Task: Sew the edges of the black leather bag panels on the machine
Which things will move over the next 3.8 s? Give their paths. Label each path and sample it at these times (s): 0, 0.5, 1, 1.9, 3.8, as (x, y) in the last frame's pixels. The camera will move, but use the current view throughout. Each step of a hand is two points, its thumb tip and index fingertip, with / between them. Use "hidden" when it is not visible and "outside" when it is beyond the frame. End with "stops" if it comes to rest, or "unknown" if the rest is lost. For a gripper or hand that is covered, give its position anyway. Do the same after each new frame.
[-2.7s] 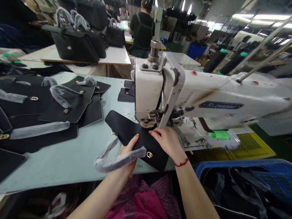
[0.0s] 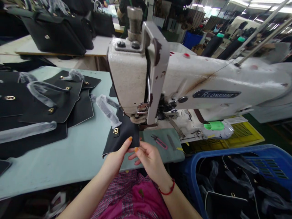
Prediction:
black leather panel with wrapped handle: (123, 131) (125, 130) (124, 130) (119, 124) (109, 141)
left hand: (130, 139)/(130, 138) (131, 142)/(130, 148) unknown
right hand: (135, 147)/(130, 144) (138, 141)/(134, 152) (138, 142)/(136, 152) (137, 129)/(134, 138) (143, 140)/(139, 142)

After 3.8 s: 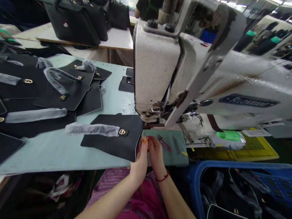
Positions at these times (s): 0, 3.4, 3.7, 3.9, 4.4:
black leather panel with wrapped handle: (114, 135) (111, 121) (102, 122) (102, 122) (99, 124)
right hand: (148, 139)/(144, 140) (144, 122)/(137, 131) (144, 122)/(136, 130) (144, 122)/(136, 130) (139, 142)/(132, 150)

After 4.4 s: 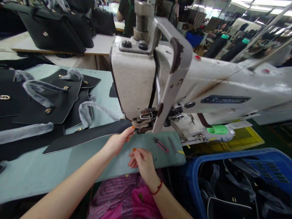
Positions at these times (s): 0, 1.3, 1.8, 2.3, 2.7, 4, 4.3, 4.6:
black leather panel with wrapped handle: (91, 135) (107, 160) (99, 166) (108, 175) (134, 178) hidden (137, 161) (134, 161)
left hand: (134, 128)/(128, 137) (134, 128)/(141, 132) unknown
right hand: (135, 147)/(129, 157) (143, 147)/(139, 148) (132, 130)/(131, 142) (133, 131)/(136, 144) (136, 134)/(142, 144) unknown

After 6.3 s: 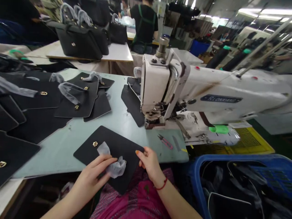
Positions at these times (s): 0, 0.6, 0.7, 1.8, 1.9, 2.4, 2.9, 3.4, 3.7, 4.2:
black leather panel with wrapped handle: (109, 157) (112, 153) (112, 153) (132, 116) (133, 116) (132, 118) (132, 117) (131, 115) (131, 116) (129, 112)
left hand: (110, 169)/(117, 161) (118, 185)/(126, 167) (116, 180)/(128, 165) (138, 116)/(138, 115) (139, 117)/(138, 115) (137, 121)/(137, 122) (139, 121)/(138, 123) (138, 120)/(138, 120) (138, 120)/(138, 120) (137, 120)/(137, 123)
right hand: (137, 151)/(137, 152) (131, 160)/(132, 164) (131, 161)/(132, 165) (147, 124)/(143, 133) (147, 123)/(143, 133) (146, 124)/(144, 133) (144, 126)/(140, 135) (144, 123)/(139, 133) stops

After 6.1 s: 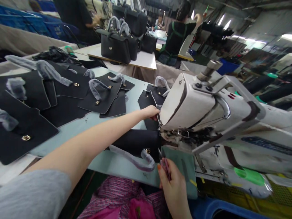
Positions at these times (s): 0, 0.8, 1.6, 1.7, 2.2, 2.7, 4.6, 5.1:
black leather panel with wrapped handle: (132, 144) (132, 144) (122, 137) (121, 143) (122, 143) (123, 139) (120, 136) (126, 138)
pink thread snips: (165, 164) (170, 168) (179, 166) stops
right hand: (161, 165)/(160, 161) (167, 170)/(166, 165) (156, 152)/(155, 162) (156, 152)/(157, 164) (157, 151)/(160, 164) (158, 147)/(160, 160) (154, 157)/(150, 167) (156, 147)/(152, 158)

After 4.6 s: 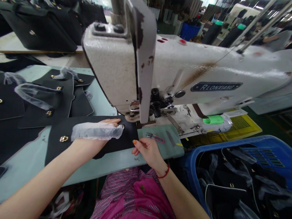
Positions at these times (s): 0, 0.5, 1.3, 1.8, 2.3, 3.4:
black leather panel with wrapped handle: (93, 137) (96, 137) (108, 132) (107, 131) (104, 134) (98, 129)
right hand: (134, 141)/(134, 151) (132, 131)/(133, 143) (132, 126)/(133, 136) (135, 128)/(135, 137) (134, 128)/(136, 136) (136, 148)/(134, 154)

